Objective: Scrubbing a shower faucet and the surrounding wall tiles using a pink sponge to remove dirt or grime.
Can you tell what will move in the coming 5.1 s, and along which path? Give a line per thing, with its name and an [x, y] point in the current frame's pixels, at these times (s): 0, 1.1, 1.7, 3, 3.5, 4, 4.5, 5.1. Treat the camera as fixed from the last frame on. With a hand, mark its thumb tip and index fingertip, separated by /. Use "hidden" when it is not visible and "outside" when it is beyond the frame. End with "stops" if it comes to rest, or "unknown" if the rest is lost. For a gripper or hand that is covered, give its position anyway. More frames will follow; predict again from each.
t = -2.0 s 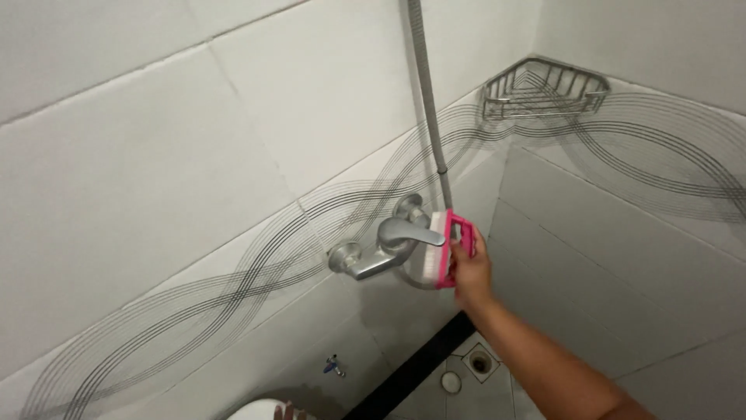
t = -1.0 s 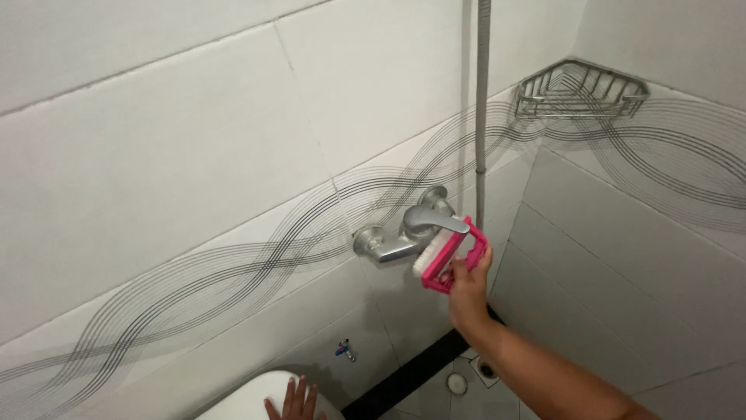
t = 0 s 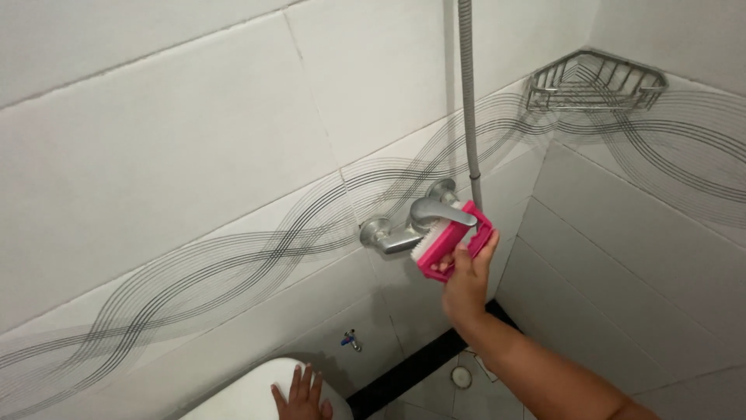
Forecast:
pink scrub brush: [452, 243] [458, 231] [449, 246] [422, 243] [435, 248] [425, 257] [430, 255] [442, 254]
right hand: [462, 245]/[497, 233] [472, 230]/[490, 209] [458, 242]/[476, 217] [409, 279]/[393, 257] [422, 280]/[404, 262] [421, 283]/[404, 261] [429, 283]/[415, 256] [452, 282]/[437, 247]

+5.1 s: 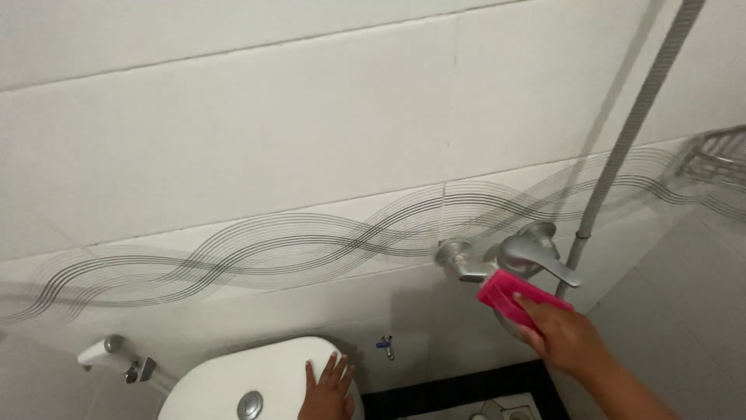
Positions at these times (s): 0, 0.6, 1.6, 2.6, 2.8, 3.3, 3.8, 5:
pink scrub brush: [521, 301] [501, 295] [479, 270] [481, 275] [484, 276] [488, 278] stops
right hand: [521, 334]/[518, 292] [501, 325]/[498, 288] [483, 264]/[482, 229] [492, 261]/[485, 230] [489, 267]/[486, 234] [501, 262]/[493, 239] [500, 268]/[490, 245] [510, 275]/[496, 242]

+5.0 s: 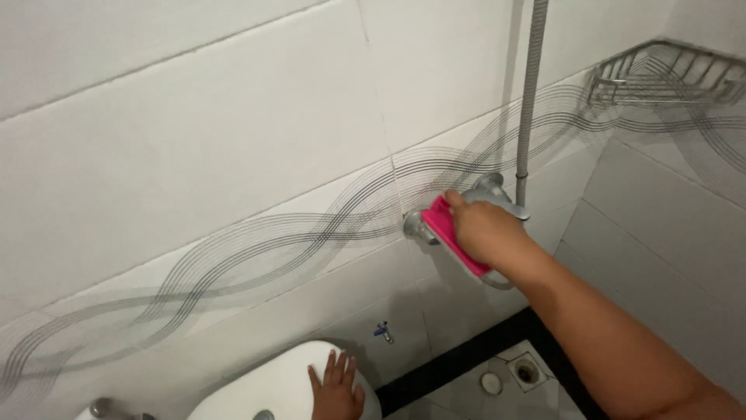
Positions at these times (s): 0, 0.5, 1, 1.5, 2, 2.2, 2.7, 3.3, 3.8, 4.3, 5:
pink scrub brush: [453, 234] [453, 237] [439, 231] [441, 233] [483, 270] [485, 266] [475, 237] [494, 244] [511, 260] [514, 258] [522, 207]
right hand: [468, 223]/[449, 199] [458, 220]/[445, 201] [447, 221]/[432, 198] [446, 224]/[436, 199] [491, 283]/[489, 245] [484, 289]/[477, 267] [465, 261]/[442, 239] [489, 261]/[460, 248] [506, 281]/[493, 255] [529, 250]/[543, 227] [522, 189]/[512, 165]

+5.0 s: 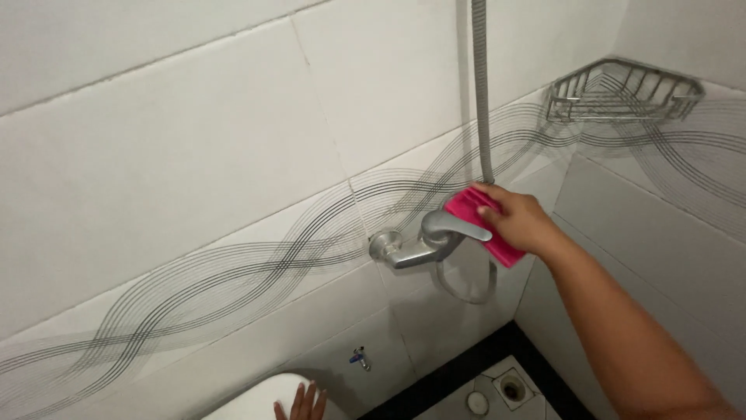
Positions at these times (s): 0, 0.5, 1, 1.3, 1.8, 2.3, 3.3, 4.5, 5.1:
pink scrub brush: [485, 224] [492, 215] [502, 231] [500, 225] [493, 240] [483, 250] [476, 261] [484, 251] [466, 272]
left hand: [333, 408]/[327, 388] [338, 405]/[328, 384] [336, 407]/[333, 382] [338, 401]/[332, 375] [337, 409]/[326, 385] [335, 408]/[328, 387] outside/[327, 385] stops
right hand: [482, 206]/[473, 181] [494, 200]/[490, 175] [515, 212]/[516, 195] [511, 206]/[506, 192] [512, 232]/[522, 218] [502, 245]/[496, 255] [495, 259]/[489, 265] [503, 247]/[498, 251] [469, 304]/[455, 288]

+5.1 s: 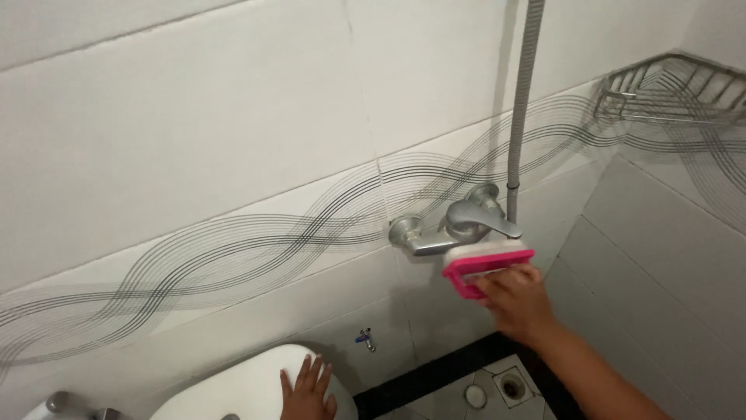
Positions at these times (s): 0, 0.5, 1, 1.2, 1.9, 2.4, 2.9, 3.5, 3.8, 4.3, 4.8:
pink scrub brush: [486, 266] [466, 271] [462, 271] [460, 268] [478, 268] [462, 270] [472, 273] [406, 248] [402, 233] [426, 245] [422, 233]
right hand: [486, 299]/[473, 281] [454, 297]/[444, 282] [453, 296]/[433, 282] [454, 297]/[435, 281] [464, 303]/[449, 281] [458, 298]/[436, 280] [478, 286]/[489, 251] [427, 261]/[401, 234] [424, 242]/[401, 216] [436, 252]/[429, 217] [438, 248]/[427, 205]

